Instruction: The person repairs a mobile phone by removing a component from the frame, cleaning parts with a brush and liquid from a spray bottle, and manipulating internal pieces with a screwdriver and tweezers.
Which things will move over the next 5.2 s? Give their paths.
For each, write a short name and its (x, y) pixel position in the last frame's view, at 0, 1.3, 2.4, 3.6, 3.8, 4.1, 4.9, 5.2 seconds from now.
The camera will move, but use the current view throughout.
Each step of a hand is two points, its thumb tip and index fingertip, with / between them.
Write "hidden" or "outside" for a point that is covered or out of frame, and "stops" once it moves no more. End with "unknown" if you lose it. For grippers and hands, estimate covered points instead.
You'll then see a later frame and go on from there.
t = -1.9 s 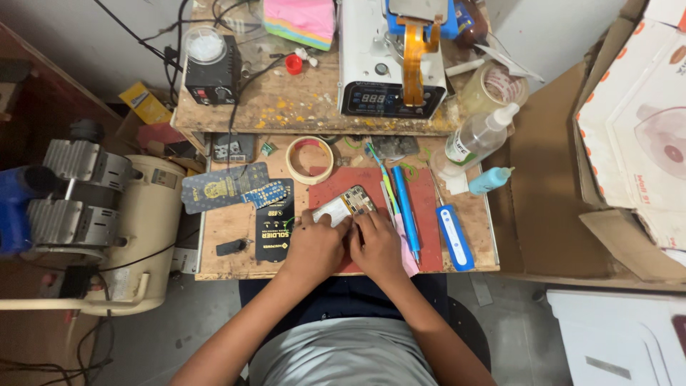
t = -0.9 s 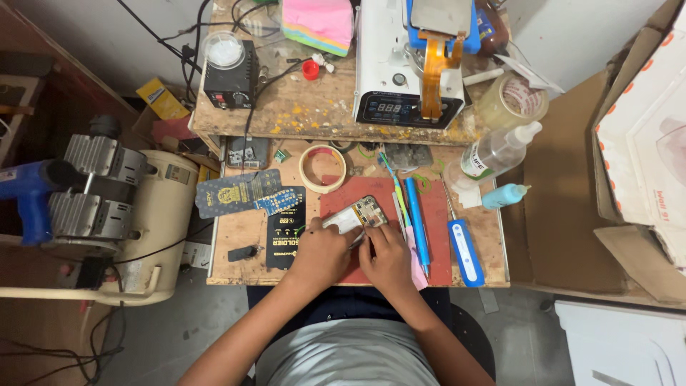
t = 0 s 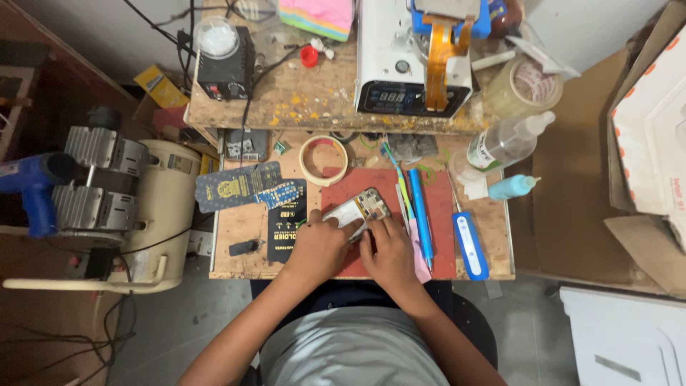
opened smartphone: (355, 212) (357, 220) (355, 219) (361, 222) (366, 225) (366, 223) (375, 226) (371, 232)
left hand: (353, 246)/(359, 221) (331, 239)/(343, 223) (347, 250)/(339, 232) (338, 231)/(346, 209) (345, 231)/(354, 229) (344, 230)/(355, 229) (354, 236)/(366, 232) (356, 241)/(368, 224)
right hand: (365, 234)/(368, 221) (363, 281)/(370, 256) (396, 235)/(386, 211) (378, 191)/(381, 193) (386, 187)/(381, 189) (401, 195)/(386, 186) (405, 196)/(396, 189) (396, 196)/(388, 190)

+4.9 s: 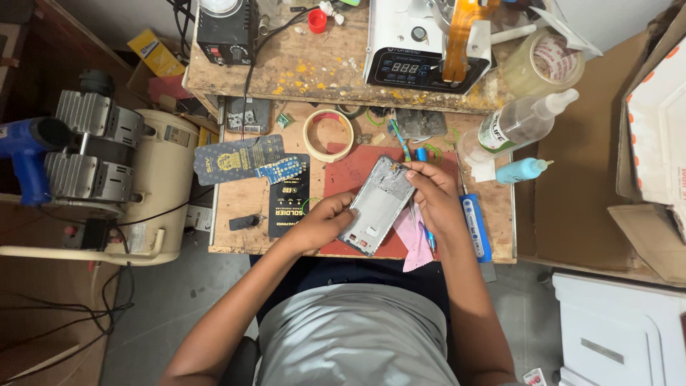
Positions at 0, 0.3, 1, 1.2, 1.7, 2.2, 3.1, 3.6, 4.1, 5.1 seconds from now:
left hand: (356, 214)/(369, 210) (358, 219)/(371, 202) (353, 225)/(367, 194) (356, 227)/(369, 196) (355, 227)/(366, 191) (355, 223)/(361, 188) (357, 225)/(366, 191) (358, 227)/(368, 194) (357, 226)/(366, 182) (360, 227)/(368, 179)
right hand: (410, 174)/(402, 167) (402, 174)/(393, 167) (389, 173)/(382, 169) (382, 175)/(379, 172) (380, 170)/(377, 168) (378, 173)/(373, 164) (396, 179)/(386, 162) (396, 177)/(388, 162) (400, 176)/(383, 167) (401, 179)/(388, 172)

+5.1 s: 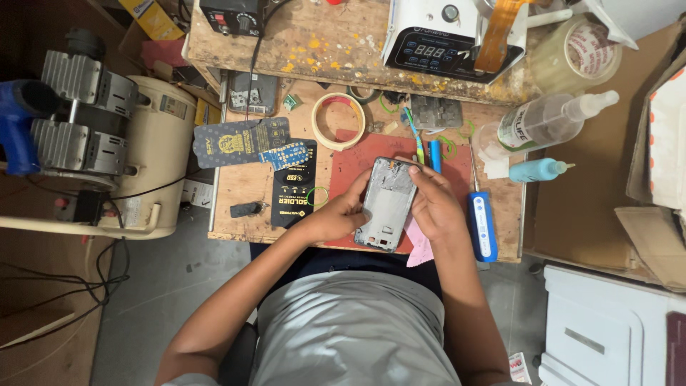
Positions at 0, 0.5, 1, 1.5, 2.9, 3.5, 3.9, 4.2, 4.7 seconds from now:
opened smartphone: (386, 204) (387, 205) (398, 203) (373, 184) (363, 182) stops
blue rotary tool with thin metal shaft: (482, 225) (482, 225) (482, 225) (482, 225) (502, 221) (564, 257) (545, 254) (499, 257) (430, 279)
left hand: (368, 218)/(379, 168) (363, 224)/(378, 178) (361, 220)/(397, 191) (363, 207)/(394, 196) (363, 211)/(379, 200) (364, 211)/(379, 200) (364, 211)/(379, 199) (364, 217)/(378, 201) (353, 208)/(363, 186)
right hand: (415, 170)/(400, 161) (420, 173)/(404, 164) (436, 201)/(425, 195) (422, 202)/(411, 199) (498, 234)/(507, 212) (599, 271)/(567, 237) (583, 263)/(551, 238) (513, 256)/(493, 237) (421, 259)/(412, 255)

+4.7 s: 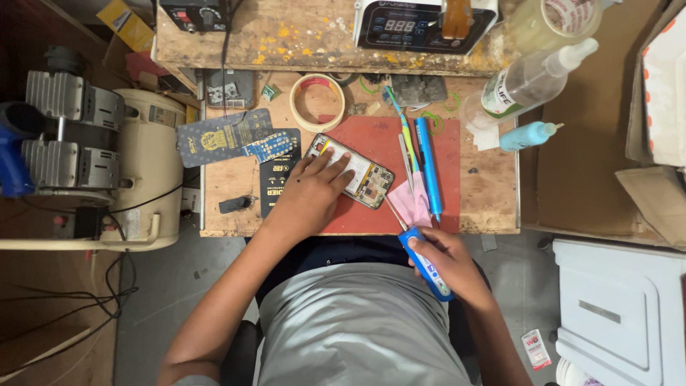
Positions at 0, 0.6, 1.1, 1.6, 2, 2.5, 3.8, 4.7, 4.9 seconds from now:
blue rotary tool with thin metal shaft: (424, 263) (413, 269) (397, 276) (389, 273) (390, 274) (391, 273) (391, 273) (400, 273) (401, 272)
left hand: (339, 198)/(348, 174) (348, 208)/(352, 202) (338, 259)/(328, 248) (316, 270)/(313, 271) (322, 270)/(312, 263) (315, 263)/(314, 258) (320, 261)/(314, 246) (329, 259)/(328, 253) (330, 252)/(327, 243)
right hand: (414, 243)/(406, 241) (400, 262)/(395, 261) (386, 286)/(382, 273) (376, 287)/(375, 274) (377, 286)/(377, 275) (378, 287)/(376, 273) (375, 284)/(376, 273) (383, 284)/(390, 272) (386, 283)/(391, 268)

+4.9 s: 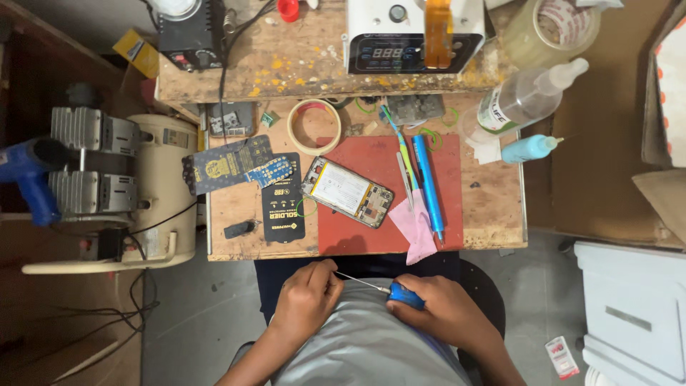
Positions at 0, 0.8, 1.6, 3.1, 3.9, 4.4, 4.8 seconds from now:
blue rotary tool with thin metal shaft: (406, 295) (484, 218) (479, 204) (481, 217) stops
metal tweezers: (405, 181) (405, 181) (405, 181) (403, 179) (423, 198) (405, 214) (407, 212)
left hand: (334, 275)/(330, 267) (313, 242)/(320, 220) (338, 222)/(339, 170) (349, 229)/(325, 190) (355, 233)/(342, 196) (352, 230)/(345, 193) (352, 230)/(339, 192)
right hand: (390, 307)/(396, 291) (468, 221)/(491, 194) (462, 213)/(490, 177) (400, 204)/(413, 197) (408, 189)/(410, 186) (379, 201)/(383, 196) (381, 197)/(385, 194)

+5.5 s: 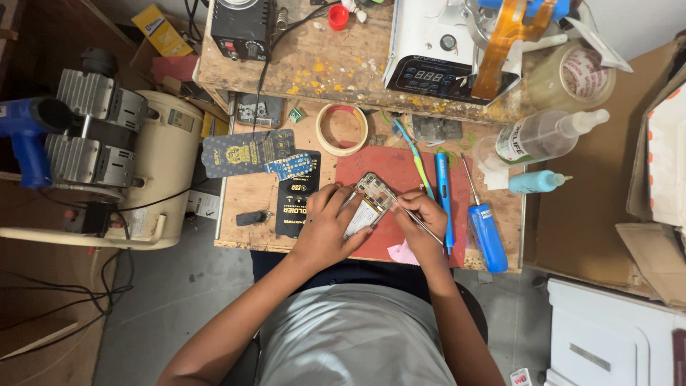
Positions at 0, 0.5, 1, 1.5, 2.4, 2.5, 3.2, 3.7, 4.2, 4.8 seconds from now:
right hand: (394, 206)/(400, 205) (392, 207)/(397, 205) (394, 205)/(399, 204) (393, 205)/(398, 205) (387, 206)/(393, 205) (388, 205)/(393, 204) (423, 155)/(420, 161) (399, 148)/(389, 114) (393, 151)/(379, 111) (392, 152)/(384, 113)

